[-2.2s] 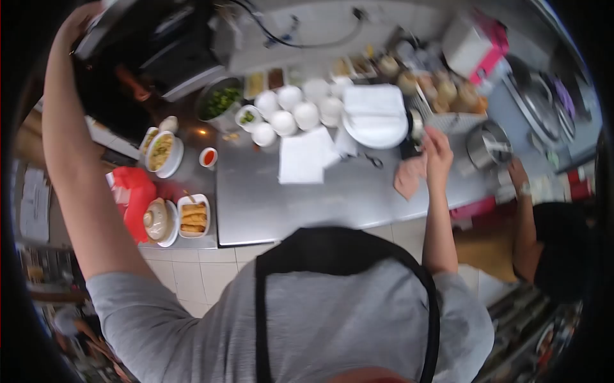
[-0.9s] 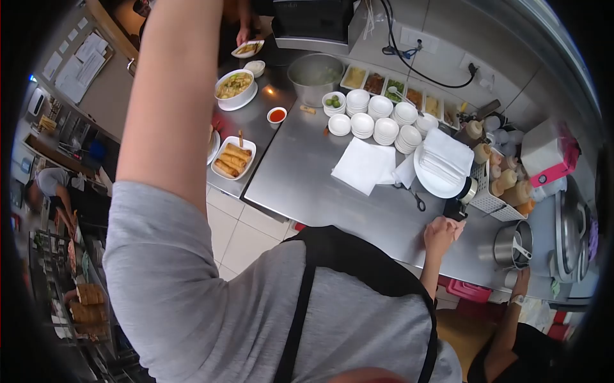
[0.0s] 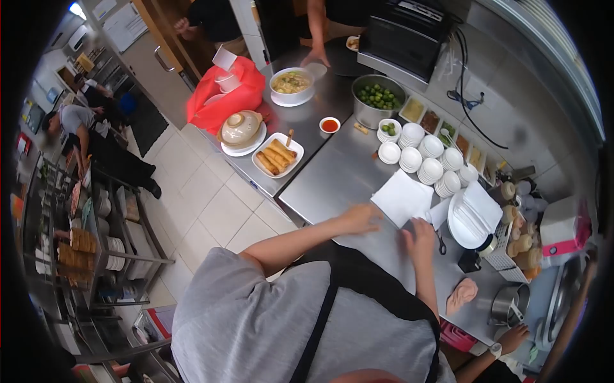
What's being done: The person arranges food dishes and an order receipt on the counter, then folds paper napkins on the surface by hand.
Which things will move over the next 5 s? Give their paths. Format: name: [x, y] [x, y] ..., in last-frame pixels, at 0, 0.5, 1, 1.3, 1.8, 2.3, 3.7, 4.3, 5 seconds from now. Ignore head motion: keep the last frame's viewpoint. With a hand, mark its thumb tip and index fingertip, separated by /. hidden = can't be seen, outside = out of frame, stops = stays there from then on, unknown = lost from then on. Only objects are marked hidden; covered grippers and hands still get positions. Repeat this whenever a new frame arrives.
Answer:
paper order receipt: [224, 58] [224, 58] [224, 58] [224, 58] [224, 58] [224, 58] [236, 70] [226, 60] [226, 60]
bunch of white paper napkins: [402, 198] [405, 193] [406, 194] [400, 202] [403, 201] [399, 204] [402, 206] [402, 208] [397, 214]
left hand: [377, 228]/[379, 216] [372, 236]/[373, 227] [374, 236]/[376, 226] [374, 234]/[375, 225] [378, 219]/[382, 209] [261, 96]/[264, 95] [229, 79]/[229, 77] [279, 115]/[279, 110] [375, 228]/[378, 227]
right hand: [407, 230]/[415, 217] [397, 211]/[394, 194] [396, 209]/[396, 199] [391, 219]/[390, 211] [393, 219]/[392, 214] [392, 222]/[392, 212] [386, 219]/[389, 206] [387, 221]/[391, 211] [399, 239]/[397, 231]

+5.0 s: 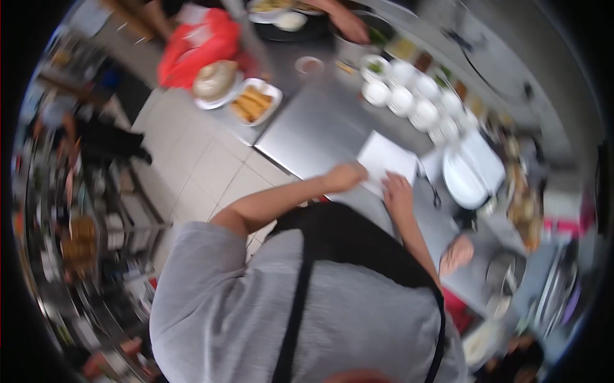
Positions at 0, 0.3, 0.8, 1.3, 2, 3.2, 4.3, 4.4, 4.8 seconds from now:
bunch of white paper napkins: [387, 161] [386, 168] [386, 168] [390, 171] [393, 173] [391, 171] [393, 171] [392, 170] [404, 137]
left hand: [361, 176]/[363, 176] [374, 161]/[373, 159] [378, 144]/[378, 129] [389, 181]/[405, 170] [391, 173]/[406, 161] [393, 174]/[406, 158] [386, 165]/[404, 157] [385, 164]/[403, 156] [392, 131]/[404, 122]
right hand: [387, 189]/[385, 180] [394, 173]/[400, 177] [405, 162]/[411, 170] [413, 183]/[414, 183] [385, 197]/[388, 188] [400, 172]/[413, 160] [388, 192]/[388, 192] [389, 193]/[389, 191] [401, 166]/[407, 171]

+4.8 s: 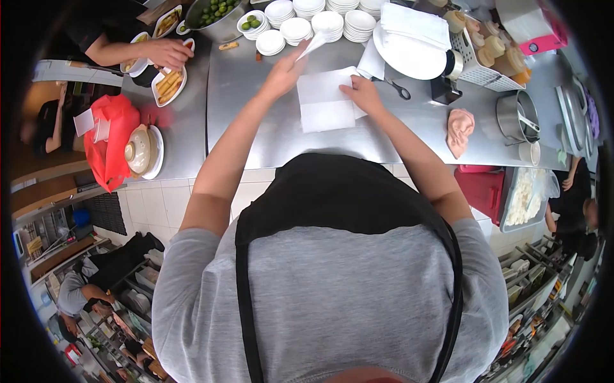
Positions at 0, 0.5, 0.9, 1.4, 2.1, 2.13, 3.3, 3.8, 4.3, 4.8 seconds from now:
bunch of white paper napkins: [320, 59] [336, 85] [335, 89] [335, 89] [318, 57] [315, 52] [332, 88] [336, 87] stops
left hand: [303, 63]/[308, 46] [335, 98]/[334, 74] [334, 99]/[337, 77] [326, 95]/[335, 74] [309, 70]/[308, 56] [306, 67]/[307, 56] [326, 99]/[328, 73] [328, 96]/[330, 73] stops
right hand: [341, 86]/[351, 86] [344, 88]/[347, 75] [349, 111]/[346, 95] [348, 122]/[343, 115] [339, 96]/[343, 91] [338, 92]/[344, 88] [340, 130]/[334, 116] [347, 118]/[343, 113] stops

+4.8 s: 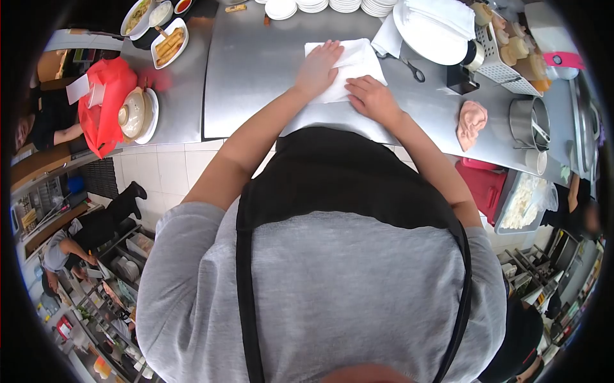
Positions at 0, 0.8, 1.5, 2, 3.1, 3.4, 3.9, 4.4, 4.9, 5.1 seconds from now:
bunch of white paper napkins: [349, 61] [341, 44] [349, 59] [307, 5] [338, 48] [334, 45] [342, 50] [331, 52] [332, 49] [330, 46]
left hand: [334, 64]/[343, 44] [335, 53]/[340, 30] [340, 66]/[345, 43] [307, 13]/[304, 10] [343, 42]/[334, 21] [338, 52]/[328, 28] [328, 48]/[315, 30] [315, 49]/[291, 36] [316, 47]/[313, 45] [310, 42]/[309, 41]
right hand: [355, 95]/[350, 84] [349, 49]/[356, 46] [356, 96]/[352, 87] [347, 43]/[354, 41] [329, 48]/[332, 27] [337, 51]/[345, 30] [353, 51]/[369, 40] [345, 59]/[351, 31] [344, 57]/[357, 31] [343, 57]/[359, 35]

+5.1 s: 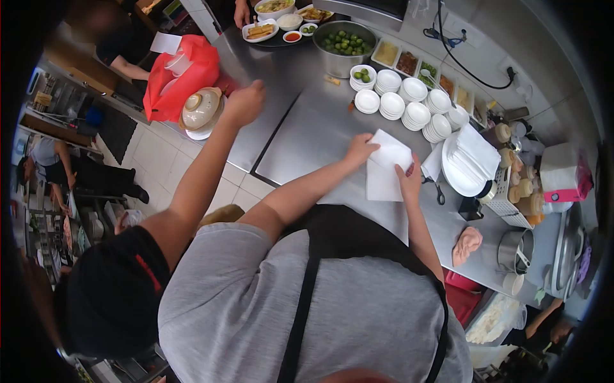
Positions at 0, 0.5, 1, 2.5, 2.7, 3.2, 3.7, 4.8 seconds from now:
bunch of white paper napkins: [390, 153] [403, 163] [399, 167] [481, 150] stops
white paper napkin: [432, 163] [432, 163] [432, 163] [429, 158] [424, 167] [400, 164] [391, 174] [395, 168]
left hand: [379, 144]/[377, 142] [392, 155]/[395, 146] [390, 166]/[391, 155] [413, 157]/[415, 138] [427, 182]/[436, 149] [406, 145]/[405, 142] [370, 186]/[383, 186] [384, 192]/[393, 172]
right hand: [395, 165]/[413, 152] [408, 173]/[413, 162] [409, 178]/[426, 161] [447, 157]/[448, 150] [442, 159]/[448, 151] [433, 161]/[435, 155] [401, 202]/[401, 191] [389, 185]/[396, 170]

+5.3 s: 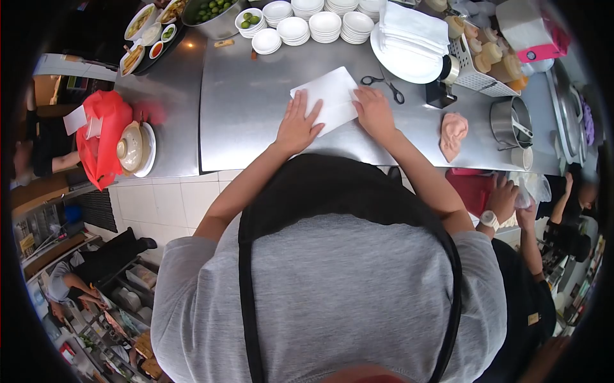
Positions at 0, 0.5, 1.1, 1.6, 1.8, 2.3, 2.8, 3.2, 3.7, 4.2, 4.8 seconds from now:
white paper napkin: [328, 99] [321, 91] [412, 22] stops
white paper napkin: [343, 115] [343, 115] [343, 115] [317, 96] [308, 98] [307, 106] [309, 106] [310, 106] [306, 105] [306, 84] [303, 77]
left hand: [323, 121]/[320, 98] [317, 119]/[310, 91] [299, 113]/[289, 89] [298, 119]/[306, 113] [306, 126]/[308, 116] [299, 117]/[300, 114] [292, 90]/[293, 89] [290, 89]/[291, 90] [290, 102]/[293, 102] [283, 111]/[279, 103] [286, 103]/[285, 102]
right hand: [354, 102]/[356, 84] [335, 88]/[342, 60] [438, 27]/[458, 9] [323, 123]/[327, 109] [322, 124]/[323, 117] [323, 117]/[326, 113] [323, 89]/[328, 86] [327, 91]/[330, 88] [320, 119]/[321, 104] [303, 106]/[307, 95] [309, 82]/[308, 78]

